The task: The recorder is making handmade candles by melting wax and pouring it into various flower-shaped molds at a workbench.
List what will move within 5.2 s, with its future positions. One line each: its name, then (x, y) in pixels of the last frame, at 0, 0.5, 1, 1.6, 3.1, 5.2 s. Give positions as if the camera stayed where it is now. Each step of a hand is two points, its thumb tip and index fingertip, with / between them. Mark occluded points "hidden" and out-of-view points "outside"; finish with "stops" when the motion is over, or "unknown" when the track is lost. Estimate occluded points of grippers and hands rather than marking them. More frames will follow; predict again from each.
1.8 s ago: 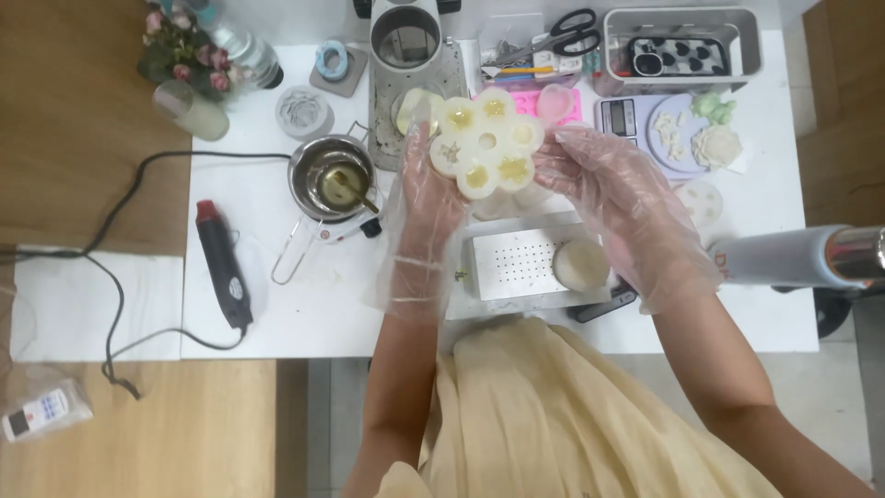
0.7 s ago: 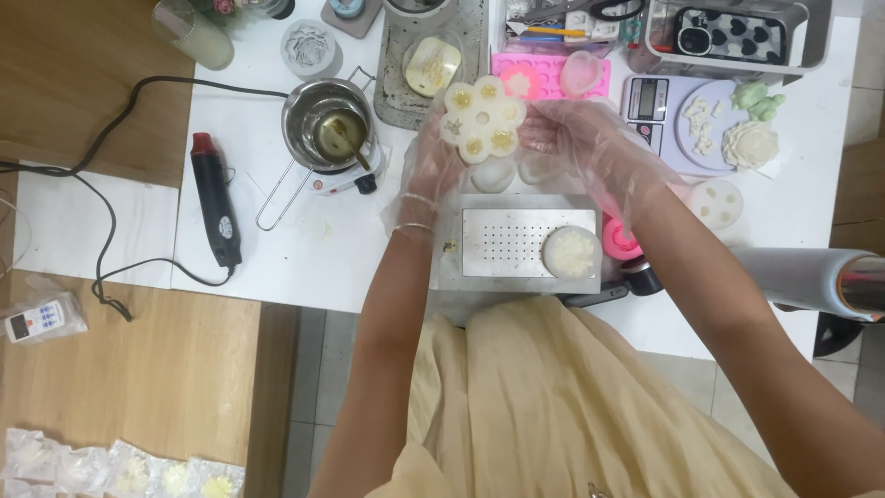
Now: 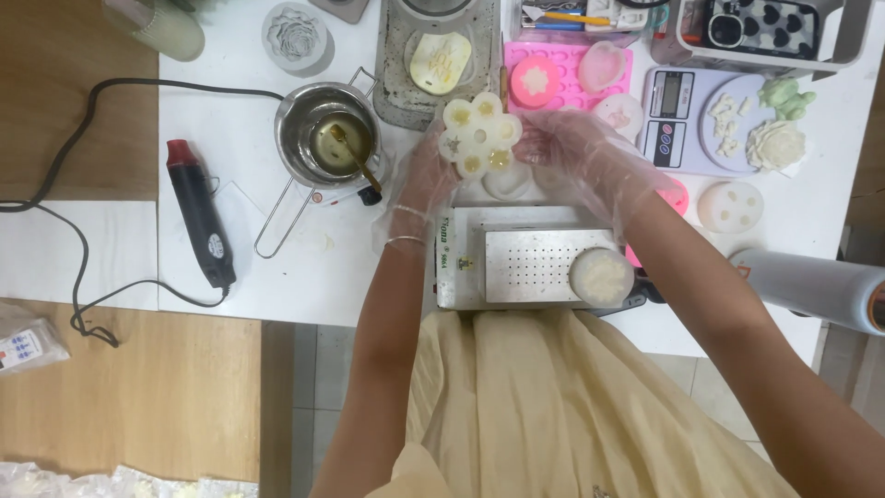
white flower-shaped silicone mold: (480, 136) (467, 152) (460, 155) (485, 127) (514, 247) (556, 261)
left hand: (448, 125)/(464, 111) (441, 149)/(448, 142) (424, 145)/(439, 139) (434, 116)/(460, 103) (463, 255)/(466, 220) (448, 270)/(448, 249)
right hand: (527, 110)/(518, 121) (510, 119)/(496, 129) (505, 122)/(492, 134) (551, 98)/(539, 108) (574, 238)/(559, 234) (760, 192)/(740, 193)

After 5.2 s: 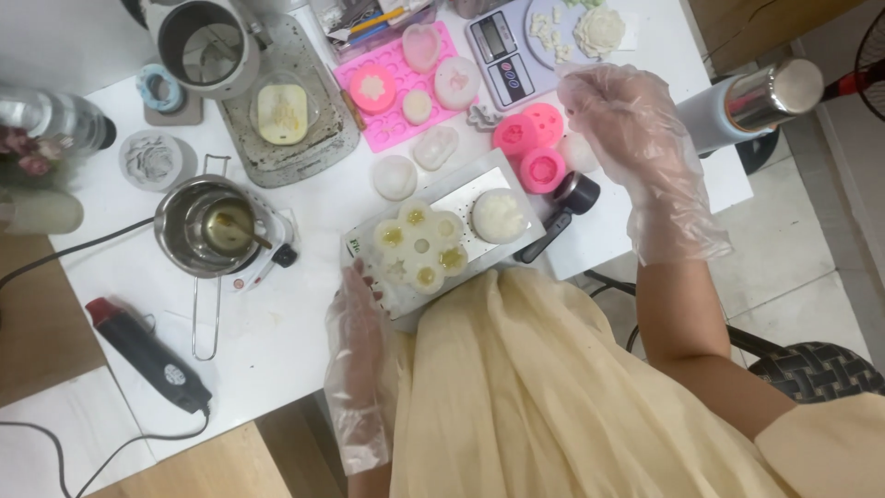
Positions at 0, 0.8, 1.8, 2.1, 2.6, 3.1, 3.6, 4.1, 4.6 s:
black handheld fan: (561, 216) (562, 204) (658, 202) (596, 182) (588, 182) (583, 183) (577, 188) (519, 189) (459, 205)
left hand: (371, 287)/(370, 265) (379, 236)/(380, 230) (358, 260)/(361, 259) (355, 270)/(352, 264) (347, 281)/(347, 278) (354, 293)/(355, 287) (361, 300)/(355, 286) (388, 297)/(355, 274) (394, 300)/(361, 266)
right hand: (566, 87)/(562, 93) (560, 207)/(568, 235) (656, 231)/(628, 193) (601, 214)/(591, 179) (596, 227)/(566, 176) (576, 206)/(563, 174) (569, 213)/(563, 177) (526, 223)/(526, 172) (488, 239)/(461, 179)

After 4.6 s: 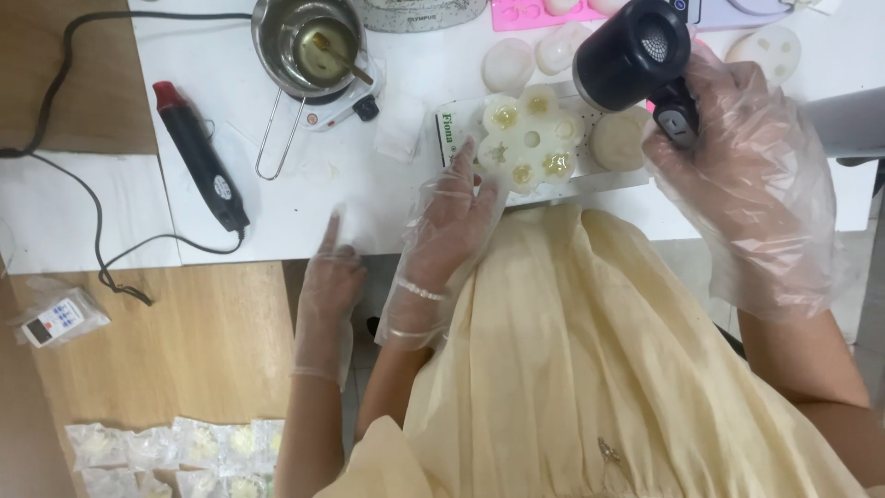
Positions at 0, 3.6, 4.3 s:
black handheld fan: (655, 80) (726, 171) (714, 119)
left hand: (493, 184)/(467, 139) outside (286, 223)/(298, 203)
right hand: (657, 136)/(677, 48) (711, 176)/(711, 174) (703, 127)/(692, 120)

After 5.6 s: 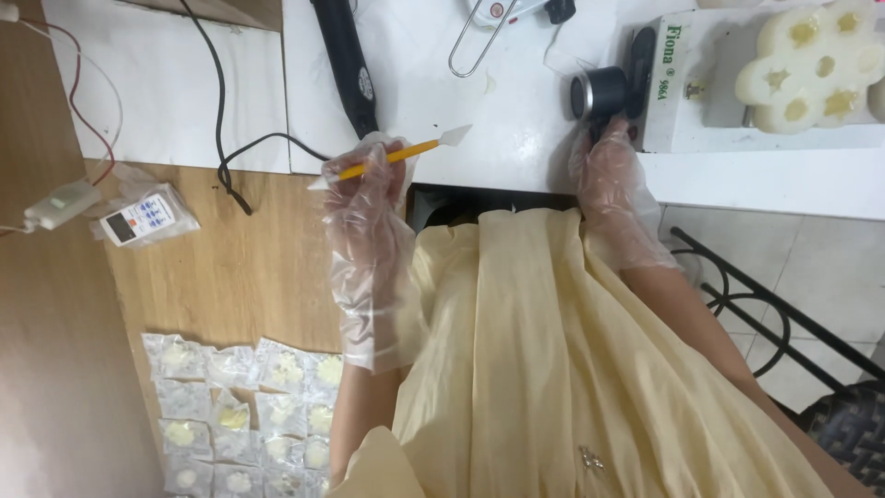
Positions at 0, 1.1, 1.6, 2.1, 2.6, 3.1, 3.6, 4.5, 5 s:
black handheld fan: (608, 111) (580, 162) stops
yellow scraper tool with white tips: (391, 156) (517, 123) (499, 118) (499, 112) (484, 118) (488, 101) (489, 100) (502, 84) (506, 79)
left hand: (375, 158)/(373, 159) (460, 154)/(451, 122) (461, 116)/(447, 77) (463, 116)/(452, 77) (461, 118)/(448, 74) (467, 120)/(450, 65) (469, 103)/(449, 100) stops
right hand: (581, 137)/(615, 127) (514, 127)/(508, 132) (501, 119)/(506, 117) (498, 114)/(506, 114) (483, 124)/(487, 124) (490, 100)/(497, 94) (490, 101)/(497, 95) (517, 89)/(510, 74) (525, 88)/(523, 78)

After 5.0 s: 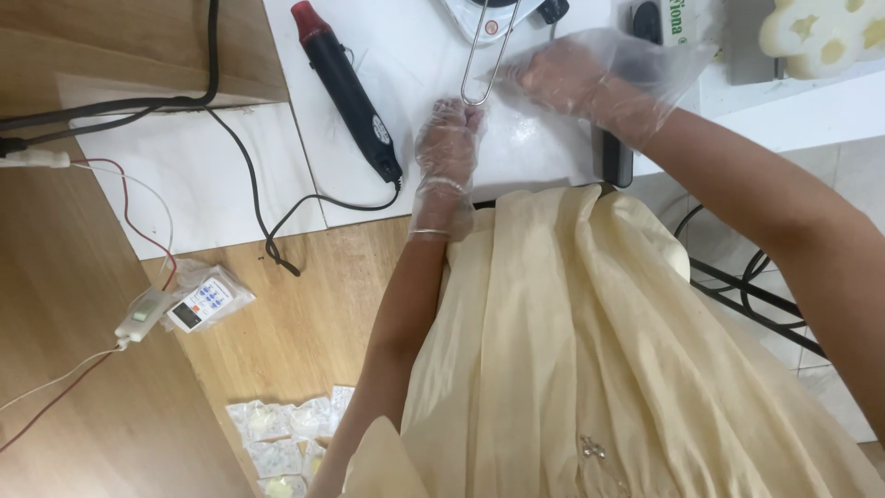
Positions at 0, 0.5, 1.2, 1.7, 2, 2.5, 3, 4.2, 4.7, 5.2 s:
yellow scraper tool with white tips: (514, 77) (511, 72) (507, 89) (512, 80) (508, 85) (507, 85) (504, 96) (559, 108) outside outside
steel melting pot with wire handle: (489, 41) (489, 41) (489, 41) (489, 41) (489, 41) (489, 41) (489, 41) (489, 41) outside outside
left hand: (480, 114)/(465, 116) (478, 114)/(464, 115) (478, 115)/(465, 118) (480, 111)/(468, 114) (479, 112)/(466, 116) (477, 115)/(464, 118) (477, 115)/(462, 117) (534, 107)/(516, 110) outside outside
right hand: (536, 82)/(532, 72) (534, 87)/(526, 71) (531, 96)/(530, 87) (529, 95)/(515, 81) (527, 89)/(529, 82) (525, 100)/(511, 83) (518, 106)/(497, 84) (568, 113)/(577, 108) outside outside

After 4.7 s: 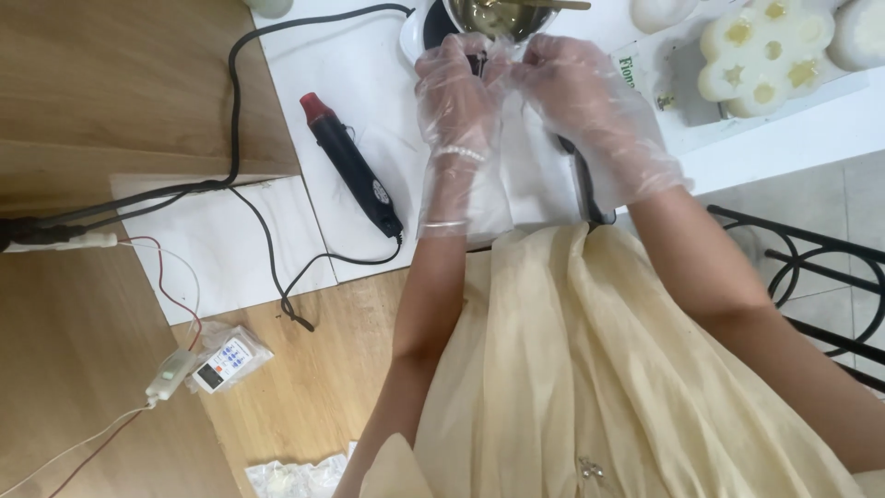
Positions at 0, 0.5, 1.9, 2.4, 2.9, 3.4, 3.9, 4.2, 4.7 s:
yellow scraper tool with white tips: (517, 66) (522, 28) (509, 63) (535, 59) (543, 155) (531, 117) (529, 120) (517, 126) (509, 146)
steel melting pot with wire handle: (501, 11) outside (475, 31) (466, 42) (455, 89) (426, 104) stops
left hand: (508, 57)/(476, 45) (506, 39)/(455, 14) (445, 101)/(471, 129) (433, 101)/(476, 123) (431, 96)/(450, 125) (400, 93)/(408, 95) (371, 101)/(401, 107) (348, 142)/(377, 136) (442, 177)/(439, 157)
right hand: (512, 64)/(530, 70) (519, 39)/(534, 42) (514, 72)/(523, 70) (538, 76)/(543, 71) (544, 164)/(550, 162) (543, 127)/(546, 122) (531, 130)/(536, 129) (528, 140)/(527, 130) (528, 155)/(530, 153)

